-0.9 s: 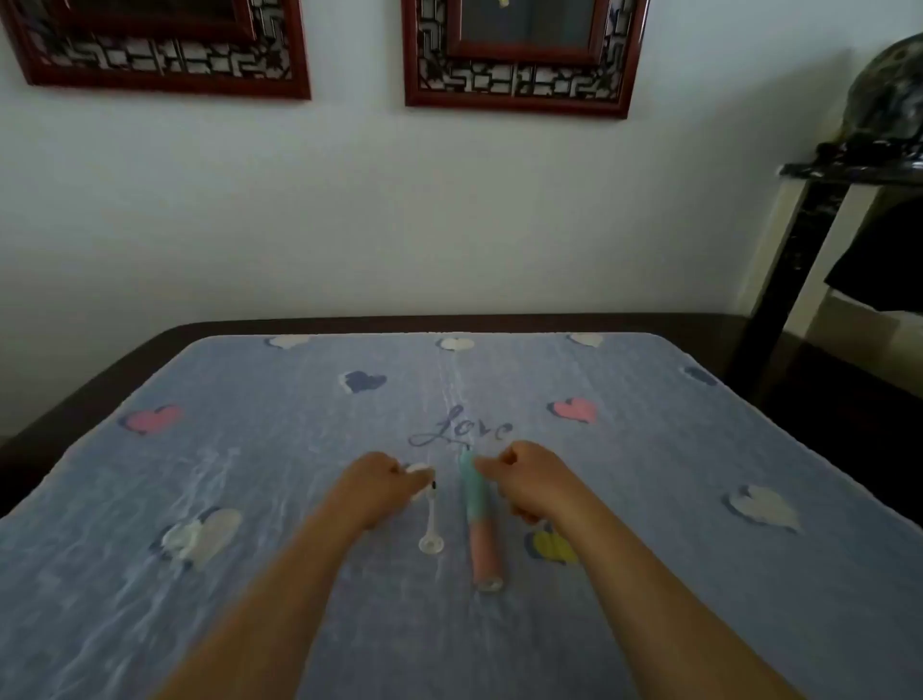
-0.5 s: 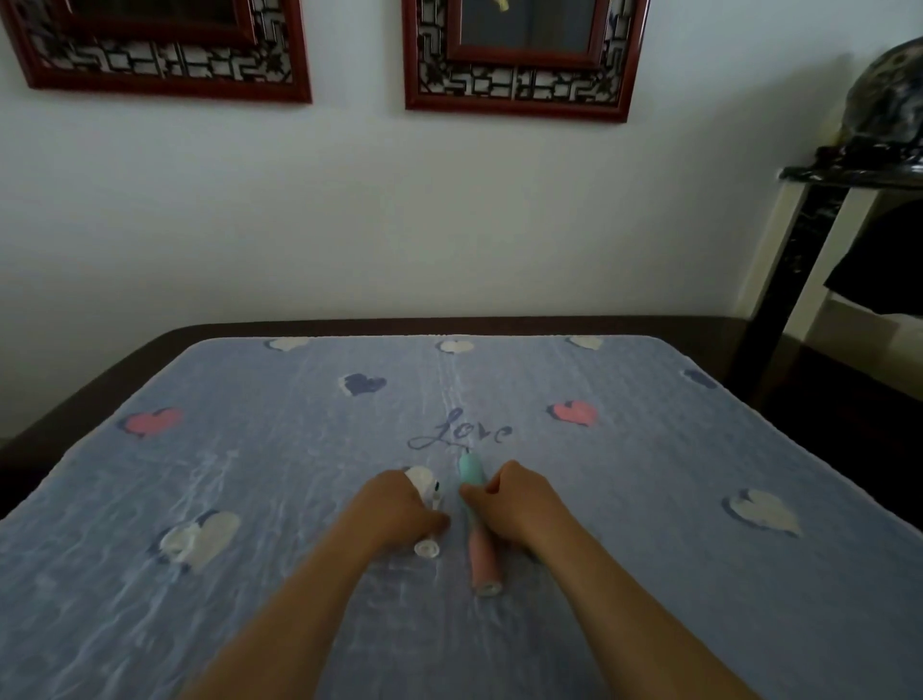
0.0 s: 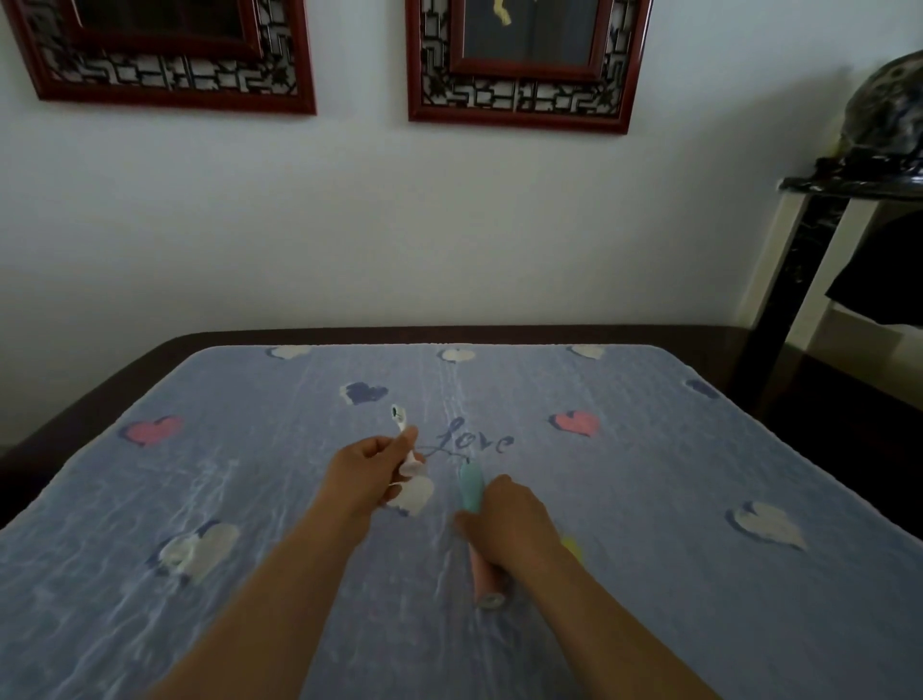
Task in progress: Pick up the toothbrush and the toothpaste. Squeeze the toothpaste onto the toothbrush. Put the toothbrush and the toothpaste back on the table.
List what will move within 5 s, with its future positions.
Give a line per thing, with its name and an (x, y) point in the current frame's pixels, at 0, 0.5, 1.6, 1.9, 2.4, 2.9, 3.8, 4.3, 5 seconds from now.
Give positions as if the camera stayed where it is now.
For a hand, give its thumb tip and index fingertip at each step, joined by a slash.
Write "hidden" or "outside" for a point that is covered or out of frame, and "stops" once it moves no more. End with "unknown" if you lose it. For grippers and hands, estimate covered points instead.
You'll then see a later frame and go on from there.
white toothbrush head: (405, 440) (405, 395) (433, 369) (437, 372) (439, 373) (443, 381) (458, 437) (456, 445) (456, 444)
teal and pink electric toothbrush handle: (480, 534) (483, 502) (470, 506) (471, 505) (471, 507) (471, 509) (466, 530) (464, 537) (464, 537)
left hand: (416, 427)/(419, 456) (410, 379)/(423, 397) (443, 369)/(447, 385) (447, 373)/(449, 392) (448, 374)/(451, 393) (453, 382)/(455, 403) (443, 493)/(453, 467) (435, 497)/(453, 472) (438, 500)/(454, 476)
right hand: (456, 506)/(489, 492) (452, 468)/(459, 486) (441, 467)/(449, 495) (442, 464)/(442, 487) (440, 462)/(444, 488) (445, 464)/(443, 489) (449, 494)/(450, 482) (464, 500)/(460, 490) (460, 497)/(457, 489)

